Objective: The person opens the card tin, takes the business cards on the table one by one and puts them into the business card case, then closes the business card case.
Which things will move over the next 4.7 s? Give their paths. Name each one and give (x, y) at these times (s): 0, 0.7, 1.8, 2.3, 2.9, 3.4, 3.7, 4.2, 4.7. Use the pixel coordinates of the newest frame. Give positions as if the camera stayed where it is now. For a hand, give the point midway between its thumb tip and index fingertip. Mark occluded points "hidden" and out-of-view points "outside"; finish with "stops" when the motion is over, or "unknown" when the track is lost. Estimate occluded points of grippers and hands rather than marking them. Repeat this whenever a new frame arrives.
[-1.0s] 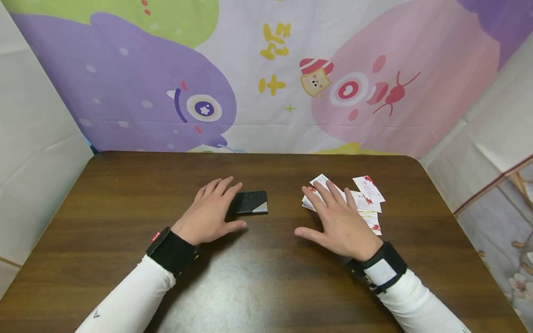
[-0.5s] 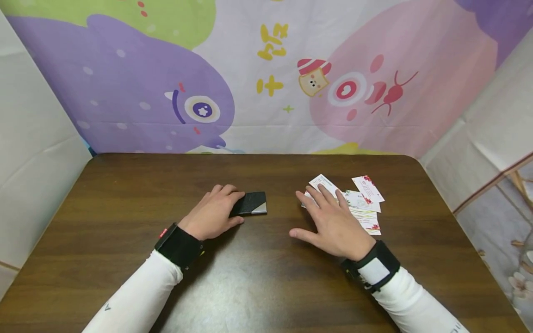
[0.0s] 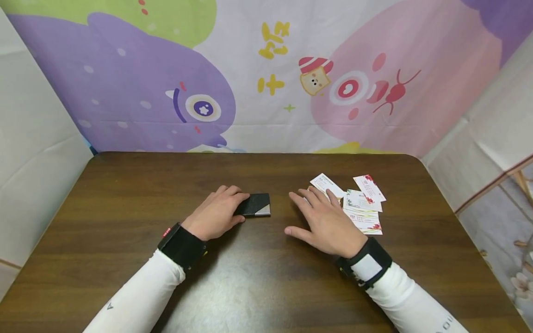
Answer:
black and silver business card case: (253, 205) (265, 217) (272, 230) (272, 230) (269, 230) (268, 226) stops
left hand: (246, 205) (258, 218) (261, 232) (260, 231) (256, 217) (253, 202) (251, 199) (248, 199) (251, 205)
right hand: (285, 210) (280, 210) (278, 226) (278, 227) (285, 229) (283, 234) stops

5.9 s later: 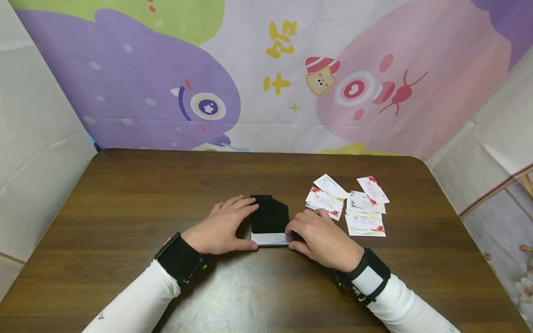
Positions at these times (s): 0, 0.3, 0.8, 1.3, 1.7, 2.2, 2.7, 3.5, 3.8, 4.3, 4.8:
white business card with yellow curve: (331, 187) (331, 187) (331, 187) (331, 187) (331, 187) (330, 187) (329, 186) (328, 184) (324, 183) (313, 185) (296, 197)
right hand: (285, 237) (286, 237) (290, 226) (318, 197) (331, 191) (332, 193) (330, 192) (336, 182) (333, 179) (324, 180) (305, 189)

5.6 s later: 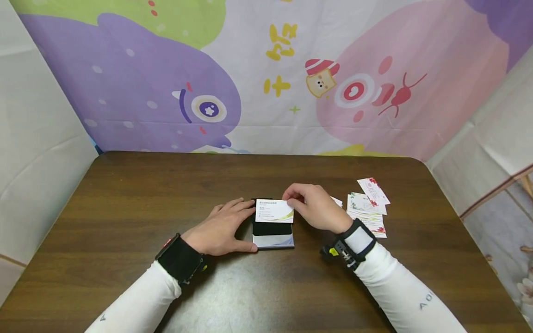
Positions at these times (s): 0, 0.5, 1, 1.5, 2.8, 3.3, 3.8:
white business card with yellow curve: (274, 211) (272, 219) (272, 227) stops
right hand: (283, 199) (279, 206) (280, 215) (279, 221) (287, 212) (307, 198) (324, 196)

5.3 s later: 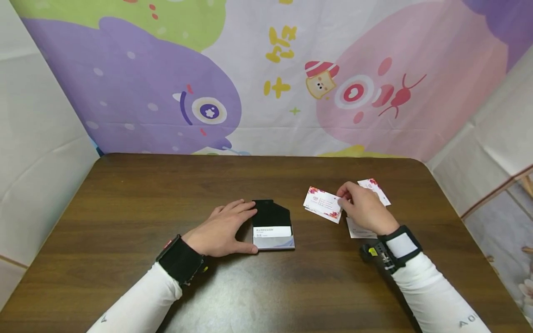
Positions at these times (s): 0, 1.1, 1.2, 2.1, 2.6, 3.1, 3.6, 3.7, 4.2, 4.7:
white business card with red flowers: (323, 203) (305, 194) (301, 194) (276, 207) (273, 215) (273, 222) (273, 228) stops
right hand: (333, 197) (317, 189) (314, 189) (288, 198) (284, 204) (284, 209) (283, 217) (283, 217) (283, 222) (282, 226)

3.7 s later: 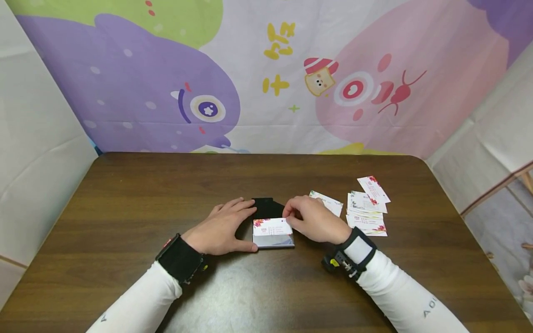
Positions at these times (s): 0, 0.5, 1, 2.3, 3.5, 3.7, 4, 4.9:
white business card with green leaves: (328, 203) (328, 203) (328, 203) (328, 203) (326, 205) (326, 205) (325, 204) (313, 200)
right hand: (282, 215) (282, 220) (281, 224) (310, 203) (330, 205) (331, 204) (332, 201) (324, 193)

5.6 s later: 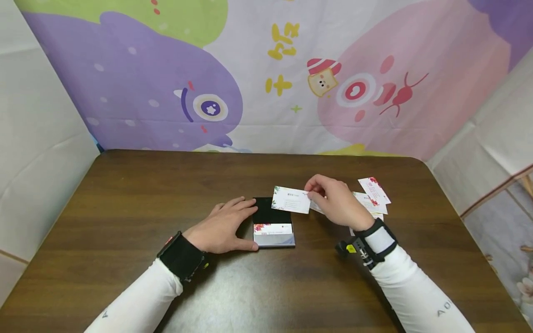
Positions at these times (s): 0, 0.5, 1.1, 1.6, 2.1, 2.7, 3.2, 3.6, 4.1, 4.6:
black and silver business card case: (274, 223) (274, 223) (273, 228) (274, 231) (274, 234) (273, 222) (273, 223) (273, 223) hidden hidden
white business card with green leaves: (291, 200) (279, 206) (273, 212) (273, 219) (273, 224) (272, 227) stops
right hand: (303, 192) (290, 196) (284, 201) (284, 205) (283, 211) (283, 218) (283, 221) (283, 222) (284, 219) (298, 209)

